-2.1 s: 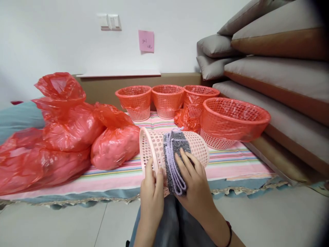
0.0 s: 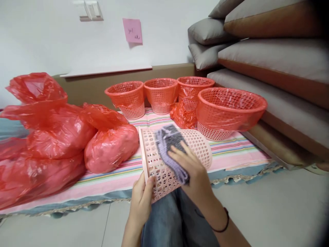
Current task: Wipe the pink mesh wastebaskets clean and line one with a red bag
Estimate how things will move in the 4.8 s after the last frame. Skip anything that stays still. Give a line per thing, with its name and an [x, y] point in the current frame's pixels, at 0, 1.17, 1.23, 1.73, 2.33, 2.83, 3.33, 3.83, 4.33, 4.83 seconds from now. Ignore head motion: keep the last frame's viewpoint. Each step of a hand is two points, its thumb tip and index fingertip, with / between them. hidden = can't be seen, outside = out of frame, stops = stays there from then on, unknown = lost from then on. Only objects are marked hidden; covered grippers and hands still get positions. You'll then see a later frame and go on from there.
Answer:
unlined pink mesh wastebasket: [174, 160] [174, 166] [173, 166] [174, 162] [171, 160] [180, 160] [183, 165] [187, 167] [187, 171] [185, 169]
gray cloth with purple trim: [173, 152] [204, 142] [204, 142] [203, 142] [201, 142] [170, 158] [216, 151] [182, 159] [175, 167] [216, 152]
left hand: [151, 174]/[156, 178] [159, 204]/[162, 190] [148, 217]/[157, 199] unknown
right hand: [177, 168]/[169, 153] [205, 156]/[200, 141] [204, 156]/[200, 141] [204, 159]/[200, 142] [201, 158]/[197, 143] [172, 179]/[163, 159] [214, 164]/[210, 149] [186, 182]/[174, 159] [179, 189]/[166, 170] [212, 166]/[209, 151]

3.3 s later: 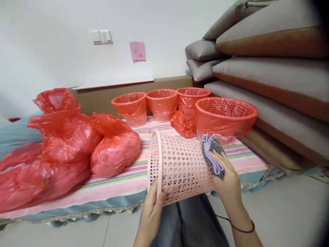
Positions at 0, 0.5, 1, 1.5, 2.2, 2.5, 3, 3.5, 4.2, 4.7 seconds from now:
unlined pink mesh wastebasket: [182, 167] [185, 169] [185, 172] [184, 171] [189, 168] [183, 171] [182, 168] [182, 171] [185, 176] [187, 176]
gray cloth with purple trim: [213, 154] [180, 161] [174, 168] [212, 156] [170, 171] [204, 156] [211, 153] [203, 157] [214, 152] [165, 160]
left hand: [162, 189]/[165, 175] [163, 194]/[163, 175] [164, 194]/[166, 176] [161, 191]/[168, 179] [160, 191]/[168, 180] [163, 202]/[171, 195] [158, 182]/[152, 171] [157, 174]/[150, 161] [155, 188]/[149, 177] [154, 191]/[151, 178]
right hand: [211, 167]/[207, 153] [184, 181]/[173, 160] [179, 188]/[166, 170] [209, 168]/[206, 154] [173, 193]/[162, 176] [202, 171]/[198, 158] [209, 166]/[206, 153] [199, 172]/[195, 156] [212, 165]/[209, 152] [164, 178]/[157, 160]

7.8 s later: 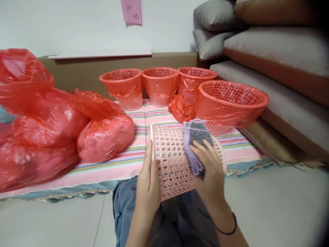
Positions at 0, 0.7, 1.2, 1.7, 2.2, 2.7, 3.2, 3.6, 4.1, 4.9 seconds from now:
unlined pink mesh wastebasket: [185, 159] [178, 163] [182, 158] [184, 161] [182, 167] [184, 170] [184, 175] [181, 175] [182, 178] [181, 166]
gray cloth with purple trim: [197, 145] [218, 145] [183, 148] [172, 161] [221, 148] [176, 158] [167, 166] [216, 147] [220, 151] [224, 151]
left hand: [154, 158]/[149, 140] [153, 167]/[150, 149] [152, 154]/[149, 137] [150, 158]/[148, 141] [153, 177]/[151, 157] [153, 197]/[148, 173] [153, 215]/[145, 190] [160, 214]/[147, 187] [162, 170]/[149, 153] [162, 161]/[149, 141]
right hand: [192, 165]/[189, 148] [215, 160]/[213, 144] [186, 170]/[180, 153] [176, 185]/[167, 165] [218, 161]/[215, 146] [183, 178]/[174, 160] [175, 187]/[163, 167] [216, 163]/[211, 147] [224, 168]/[217, 153] [214, 163]/[219, 148]

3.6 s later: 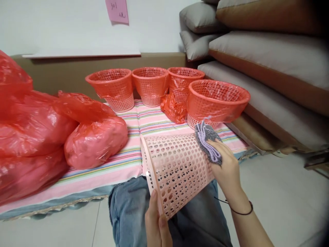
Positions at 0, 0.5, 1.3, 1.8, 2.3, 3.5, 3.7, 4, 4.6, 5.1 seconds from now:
unlined pink mesh wastebasket: [177, 172] [178, 175] [177, 163] [179, 162] [180, 162] [174, 165] [178, 166] [176, 168] [180, 174] [179, 181]
gray cloth with purple trim: [208, 142] [212, 146] [215, 145] [189, 153] [183, 155] [207, 143] [167, 157] [189, 147] [164, 160] [199, 147]
left hand: [160, 212]/[144, 188] [159, 168]/[145, 153] [159, 159]/[144, 141] [152, 161]/[150, 141] [151, 165]/[150, 145] [153, 172]/[151, 152] [152, 176]/[149, 155] [152, 179]/[149, 158] [154, 207]/[151, 185] [162, 177]/[157, 164]
right hand: [209, 157]/[203, 143] [216, 161]/[209, 147] [206, 158]/[211, 143] [185, 176]/[183, 155] [184, 175]/[179, 155] [202, 157]/[199, 141] [170, 181]/[161, 158] [191, 163]/[184, 146] [167, 182]/[157, 160] [193, 160]/[193, 145]

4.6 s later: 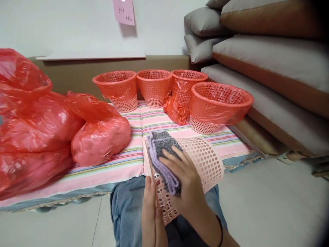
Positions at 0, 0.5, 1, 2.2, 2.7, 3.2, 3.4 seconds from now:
unlined pink mesh wastebasket: [181, 174] [180, 180] [179, 161] [172, 165] [173, 169] [174, 172] [175, 174]
gray cloth with purple trim: [166, 159] [200, 148] [211, 145] [207, 143] [175, 150] [204, 139] [206, 141]
left hand: [155, 204]/[153, 183] [164, 175]/[159, 163] [161, 178]/[155, 160] [146, 178]/[139, 159] unknown
right hand: [168, 180]/[160, 158] [194, 160]/[194, 145] [207, 156]/[207, 143] [201, 154]/[201, 142] [178, 169]/[170, 151] [201, 150]/[201, 139] [203, 151]/[202, 140]

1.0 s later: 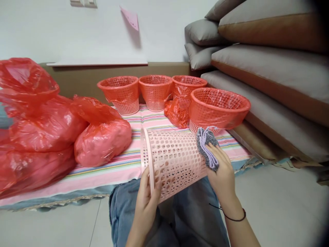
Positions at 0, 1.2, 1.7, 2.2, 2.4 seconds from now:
unlined pink mesh wastebasket: [176, 163] [170, 165] [171, 170] [172, 174] [172, 175]
gray cloth with purple trim: [208, 148] [204, 146] [173, 151] [202, 142] [204, 144]
left hand: [159, 178]/[154, 161] [144, 177]/[139, 160] unknown
right hand: [204, 158]/[204, 145] [199, 156]/[198, 144] [176, 169]/[168, 153] [199, 152]/[199, 141] [200, 153]/[200, 142]

